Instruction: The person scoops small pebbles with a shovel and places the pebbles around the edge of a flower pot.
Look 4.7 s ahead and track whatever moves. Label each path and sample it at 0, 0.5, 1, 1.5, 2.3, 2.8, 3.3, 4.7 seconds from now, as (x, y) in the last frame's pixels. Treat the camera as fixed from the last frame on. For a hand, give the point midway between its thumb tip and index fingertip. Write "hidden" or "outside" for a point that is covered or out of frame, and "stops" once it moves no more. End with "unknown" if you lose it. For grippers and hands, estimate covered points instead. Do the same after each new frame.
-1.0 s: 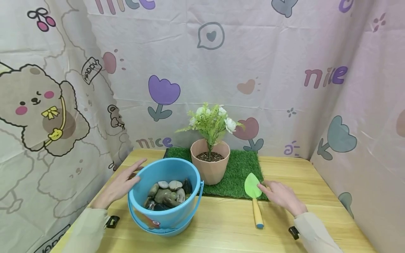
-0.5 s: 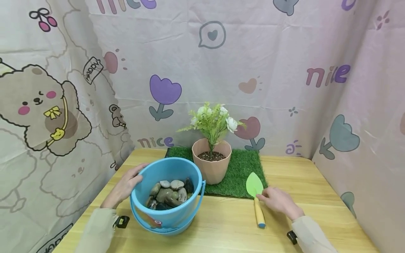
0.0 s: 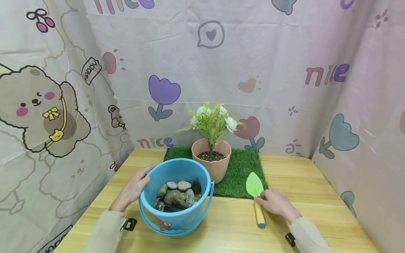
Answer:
blue plastic bucket: (176, 197) (187, 198) (201, 199) (210, 198) stops
green toy shovel with yellow handle: (256, 195) (256, 196) (256, 196) (257, 175) (229, 177) (228, 179) (227, 179) (224, 189)
flat pale pebble: (184, 186) (184, 186) (184, 186) (184, 186) (184, 186) (184, 186) (184, 186) (212, 190)
left hand: (149, 173) (159, 173) (172, 174) (181, 172) stops
right hand: (257, 205) (256, 211) (258, 212) (258, 186) (235, 185) (234, 185) (233, 184) (229, 192)

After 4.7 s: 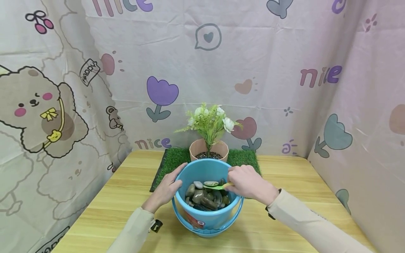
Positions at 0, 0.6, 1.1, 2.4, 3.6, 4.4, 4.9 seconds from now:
green toy shovel with yellow handle: (221, 188) (219, 185) (220, 180) (221, 175) (232, 153) stops
flat pale pebble: (211, 183) (210, 183) (204, 178) (202, 170) (218, 150) stops
right hand: (227, 191) (223, 187) (225, 184) (226, 178) (235, 158) stops

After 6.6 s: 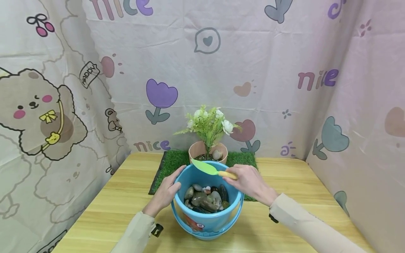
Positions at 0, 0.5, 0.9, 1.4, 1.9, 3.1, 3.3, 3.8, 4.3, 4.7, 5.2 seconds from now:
green toy shovel with yellow handle: (216, 173) (216, 176) (218, 181) (218, 190) (219, 187) (215, 181) (215, 179) (217, 179) (221, 175) (223, 168) (221, 160)
small light gray pebble: (197, 188) (197, 188) (197, 188) (197, 188) (201, 187) (193, 178) (194, 175) (195, 174) (199, 170) (201, 164) (203, 154)
right hand: (221, 178) (221, 181) (224, 185) (226, 191) (224, 190) (220, 184) (220, 183) (222, 182) (226, 178) (228, 172) (226, 164)

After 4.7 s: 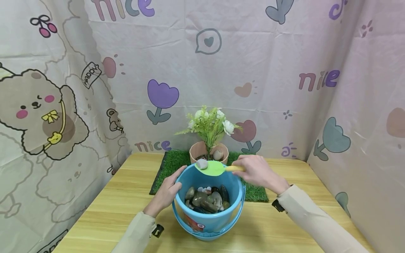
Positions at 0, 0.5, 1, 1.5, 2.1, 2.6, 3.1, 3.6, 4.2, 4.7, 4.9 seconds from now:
green toy shovel with yellow handle: (223, 169) (222, 160) (219, 158) (216, 157) (214, 157) (213, 155) (214, 153) (217, 158) (219, 160) (219, 166) (219, 168)
small light gray pebble: (202, 164) (204, 155) (202, 151) (200, 152) (200, 153) hidden hidden hidden hidden (205, 153) (205, 153)
right hand: (229, 172) (227, 164) (222, 163) (218, 162) (215, 161) (214, 160) (216, 159) (221, 163) (223, 165) (224, 171) (224, 173)

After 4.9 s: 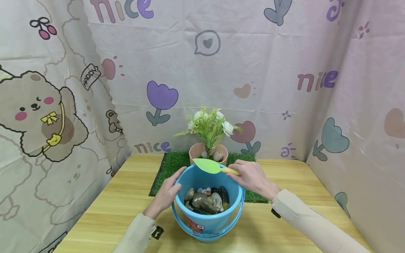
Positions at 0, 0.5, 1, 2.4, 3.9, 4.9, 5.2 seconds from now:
green toy shovel with yellow handle: (219, 169) (215, 174) (217, 178) (214, 188) (213, 182) (221, 179) (221, 180)
rounded brown pebble: (189, 195) (189, 195) (189, 195) (189, 195) (189, 184) (200, 177) (200, 178)
right hand: (224, 174) (221, 178) (221, 182) (218, 189) (216, 185) (224, 182) (225, 183)

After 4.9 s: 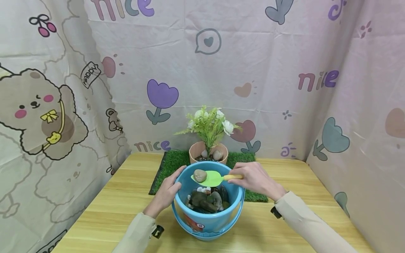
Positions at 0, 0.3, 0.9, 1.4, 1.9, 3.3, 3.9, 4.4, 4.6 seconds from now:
green toy shovel with yellow handle: (221, 179) (221, 179) (221, 178) (222, 172) (223, 160) (216, 157) stops
rounded brown pebble: (200, 176) (200, 177) (201, 176) (201, 169) (205, 155) (203, 156) (201, 155) hidden hidden
right hand: (225, 182) (225, 182) (224, 182) (225, 175) (227, 163) (218, 161) stops

